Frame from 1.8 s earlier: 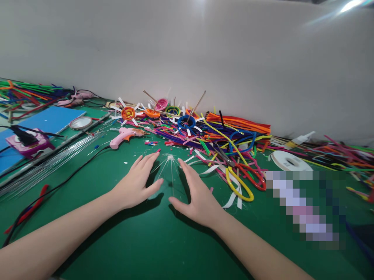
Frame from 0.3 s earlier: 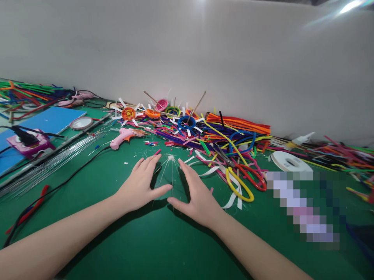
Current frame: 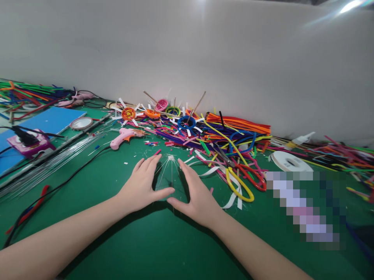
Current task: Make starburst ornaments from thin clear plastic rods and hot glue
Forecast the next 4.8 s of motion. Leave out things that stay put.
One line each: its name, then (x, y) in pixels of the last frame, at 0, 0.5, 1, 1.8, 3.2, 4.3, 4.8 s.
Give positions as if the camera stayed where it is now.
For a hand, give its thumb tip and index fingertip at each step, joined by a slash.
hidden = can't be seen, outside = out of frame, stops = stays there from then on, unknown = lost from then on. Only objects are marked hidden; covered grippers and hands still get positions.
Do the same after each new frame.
left hand: (172, 188)/(163, 155) (172, 187)/(163, 155) (171, 187)/(163, 155) (171, 187)/(164, 156) (171, 186)/(163, 153) (170, 188)/(165, 153) (163, 182)/(165, 153)
right hand: (169, 198)/(178, 159) (177, 192)/(178, 160) (173, 195)/(179, 159) (170, 200)/(178, 159) stops

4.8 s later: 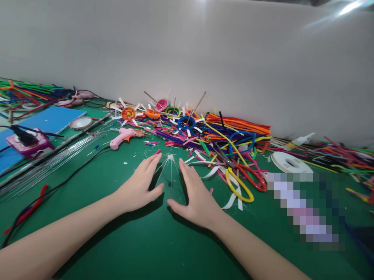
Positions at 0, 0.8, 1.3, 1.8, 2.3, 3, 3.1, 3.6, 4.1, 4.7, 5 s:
right hand: (170, 199)/(179, 159) (168, 200)/(180, 157) (166, 203)/(179, 158) (171, 194)/(178, 159) (180, 187)/(177, 161) (176, 185)/(176, 162) (176, 185)/(177, 163) (176, 184)/(176, 162) (176, 184)/(176, 164) (177, 183)/(176, 164) (181, 181)/(175, 161)

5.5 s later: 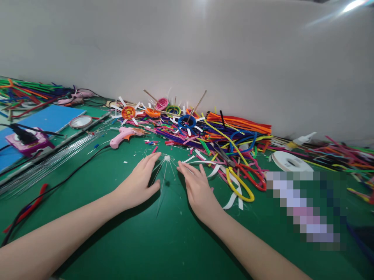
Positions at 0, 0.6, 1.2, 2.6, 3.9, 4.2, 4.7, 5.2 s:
left hand: (159, 177)/(163, 153) (158, 178)/(163, 154) (158, 179)/(162, 153) (165, 178)/(163, 153) stops
right hand: (190, 180)/(177, 158) (187, 180)/(177, 162) (183, 181)/(189, 156) unknown

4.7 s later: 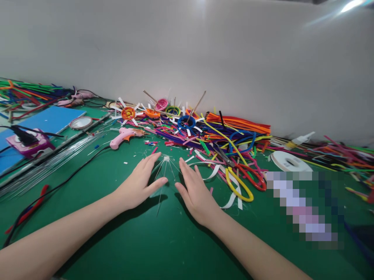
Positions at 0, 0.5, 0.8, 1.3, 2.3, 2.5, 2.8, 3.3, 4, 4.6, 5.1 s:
left hand: (165, 177)/(161, 154) (166, 177)/(161, 151) (165, 176)/(159, 151) (154, 164)/(158, 151) (155, 165)/(155, 169) (155, 165)/(156, 170) (155, 164)/(155, 170) (149, 161)/(155, 165) (153, 164)/(157, 166) (160, 173)/(161, 176) (161, 174)/(161, 178)
right hand: (176, 183)/(180, 156) (176, 184)/(183, 156) (177, 187)/(183, 157) (186, 187)/(184, 171) (169, 154)/(170, 153) (174, 151)/(173, 154) (185, 146)/(183, 151) (208, 143)/(201, 141) (173, 173)/(174, 175) (182, 168)/(180, 170) (176, 176)/(174, 177)

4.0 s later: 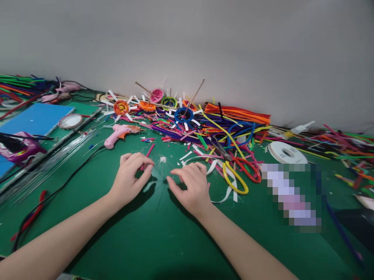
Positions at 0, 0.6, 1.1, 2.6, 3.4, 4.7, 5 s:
clear plastic rod starburst: (163, 159) (165, 162) (167, 161) (172, 160) (174, 165) stops
left hand: (150, 165)/(153, 167) (157, 175)/(158, 178) (158, 175)/(159, 178) (156, 174)/(159, 174) (162, 176)/(170, 170) (163, 176)/(160, 181) (162, 176)/(161, 181)
right hand: (170, 174)/(172, 175) (179, 168)/(176, 170) (173, 176)/(171, 178) (183, 173)/(181, 175) (185, 171)/(181, 172) (184, 173)/(180, 173) (182, 175)/(184, 163)

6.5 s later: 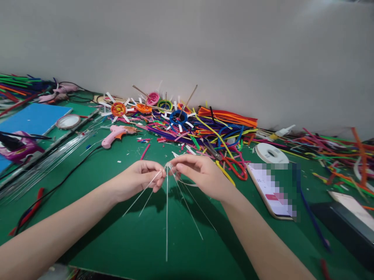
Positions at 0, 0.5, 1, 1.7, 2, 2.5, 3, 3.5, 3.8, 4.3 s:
clear plastic rod starburst: (168, 165) (169, 160) (172, 169) (171, 174) (171, 174) (173, 176) (173, 178) (170, 178) (169, 180) (169, 182)
left hand: (164, 174)/(163, 178) (167, 168)/(165, 169) (171, 170)/(169, 174) (172, 177)/(165, 184) (171, 174)/(164, 184) (172, 176)/(168, 183) (172, 180)/(169, 187) (171, 179)/(167, 182) (168, 178)/(164, 188) (170, 178)/(165, 189)
right hand: (176, 166)/(169, 166) (173, 165)/(168, 162) (175, 167)/(175, 176) (169, 175)/(172, 182) (169, 171)/(173, 180) (170, 175)/(177, 182) (169, 175)/(174, 182) (165, 180)/(170, 185) (165, 183)/(169, 188) (166, 184)/(169, 188)

